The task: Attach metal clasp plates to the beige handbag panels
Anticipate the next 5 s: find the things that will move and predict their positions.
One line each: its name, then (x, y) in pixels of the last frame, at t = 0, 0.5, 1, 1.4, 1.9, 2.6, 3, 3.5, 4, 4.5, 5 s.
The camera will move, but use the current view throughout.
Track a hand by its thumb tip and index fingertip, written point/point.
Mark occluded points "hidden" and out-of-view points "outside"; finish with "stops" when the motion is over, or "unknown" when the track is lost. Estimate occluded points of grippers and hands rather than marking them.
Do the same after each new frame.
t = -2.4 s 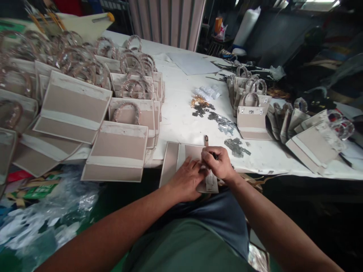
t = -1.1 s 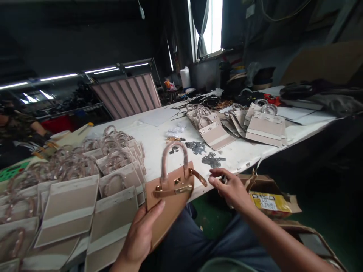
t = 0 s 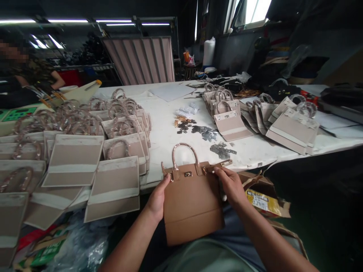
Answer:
beige and tan handbag panel with handle: (192, 204) (189, 200) (192, 198) (190, 195) (190, 197) (190, 201) (190, 201) (191, 202) (189, 197) stops
slim metal hand tool: (223, 194) hidden hidden hidden hidden (211, 197) (200, 187) (179, 159) (180, 162) (175, 163) (175, 163)
left hand: (171, 174)/(183, 176) (174, 174)/(180, 173) (178, 177)/(181, 174) (184, 184)/(184, 177) (184, 184)/(185, 179) (175, 177)/(179, 175) stops
right hand: (215, 167)/(220, 180) (211, 169)/(215, 181) (201, 174)/(199, 168) (201, 170)/(204, 175) (200, 169)/(203, 178) (196, 168)/(199, 178) (197, 158)/(196, 167) (169, 137)/(171, 143) (167, 145)/(168, 149) (160, 149)/(163, 154) (160, 150)/(163, 155)

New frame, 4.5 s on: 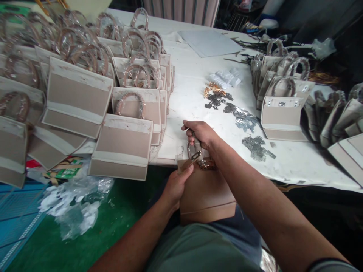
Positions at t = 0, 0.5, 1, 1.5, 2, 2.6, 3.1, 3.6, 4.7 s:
beige and tan handbag panel with handle: (206, 192) (207, 189) (207, 191) (214, 212) outside (249, 221) (233, 184) (233, 177) hidden
slim metal hand tool: (197, 145) (197, 145) (196, 145) (252, 211) hidden hidden (285, 148) (255, 162) (230, 150)
left hand: (194, 166)/(199, 168) (194, 166)/(197, 167) (195, 165)/(197, 167) (200, 186)/(206, 171) (206, 231)/(198, 188) (207, 207)/(209, 187) (206, 175)/(204, 174) (214, 171)/(209, 172) unknown
right hand: (183, 121)/(184, 128) (182, 122)/(184, 130) (180, 123)/(184, 130) (225, 209)/(224, 188) outside/(294, 261) (236, 175)/(226, 169) (275, 115)/(272, 121) (308, 151)/(297, 157) (213, 142)/(219, 160)

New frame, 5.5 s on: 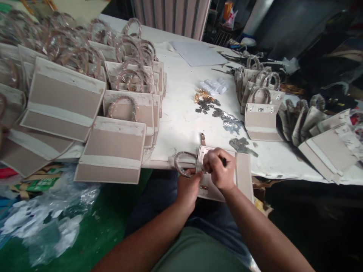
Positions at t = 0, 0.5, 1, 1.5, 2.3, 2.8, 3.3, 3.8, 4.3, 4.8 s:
slim metal hand tool: (221, 161) (220, 159) (212, 155) (211, 151) (213, 155) hidden hidden hidden hidden hidden
small silver clasp plate: hidden hidden hidden hidden hidden (224, 125) (223, 127) (203, 151) stops
left hand: (204, 175)/(202, 175) (208, 177)/(204, 176) (203, 177)/(208, 158) (201, 166)/(203, 150) (198, 168)/(202, 151) (198, 171)/(200, 151) (201, 174)/(201, 153) (202, 169)/(201, 152) (201, 167)/(201, 153) (201, 167)/(202, 153)
right hand: (224, 153)/(221, 169) (213, 159)/(213, 160) (211, 156)/(211, 157) (211, 156)/(210, 154) (212, 153)/(210, 155) (226, 128)/(225, 129) (225, 130)/(224, 130) (209, 151)/(206, 152) (208, 154)/(203, 154) (208, 154)/(204, 153)

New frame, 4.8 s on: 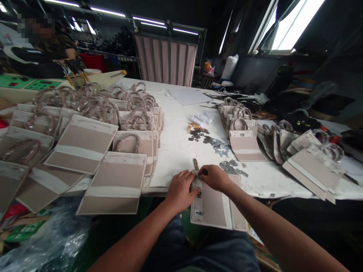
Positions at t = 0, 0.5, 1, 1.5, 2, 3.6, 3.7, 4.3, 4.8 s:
slim metal hand tool: hidden hidden hidden hidden (227, 161) (199, 158) (202, 157) (203, 161) (209, 159)
left hand: (197, 189)/(197, 175) (194, 176)/(195, 169) (198, 176)/(196, 176) (201, 176)/(197, 175) (198, 176)/(197, 176) unknown
right hand: (202, 176)/(199, 176) (201, 176)/(199, 176) (204, 177)/(202, 176) (206, 178)/(204, 177) (215, 157)/(214, 162) (187, 154)/(192, 167) (192, 152)/(196, 166) (209, 146)/(209, 161) (211, 145)/(210, 159)

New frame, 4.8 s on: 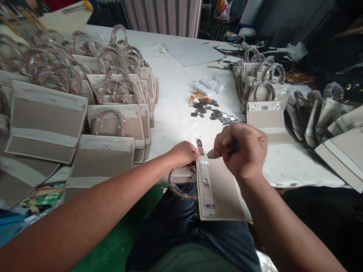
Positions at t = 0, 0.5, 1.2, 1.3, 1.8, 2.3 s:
beige and tan handbag panel with handle: (222, 190) (227, 192) outside outside (258, 237) (228, 212)
left hand: (200, 161)/(199, 163) (200, 162)/(197, 162) (192, 134)/(190, 144) (189, 154)/(189, 151) (235, 244)/(215, 166) unknown
right hand: (224, 130)/(221, 151) (207, 145)/(211, 166) unknown

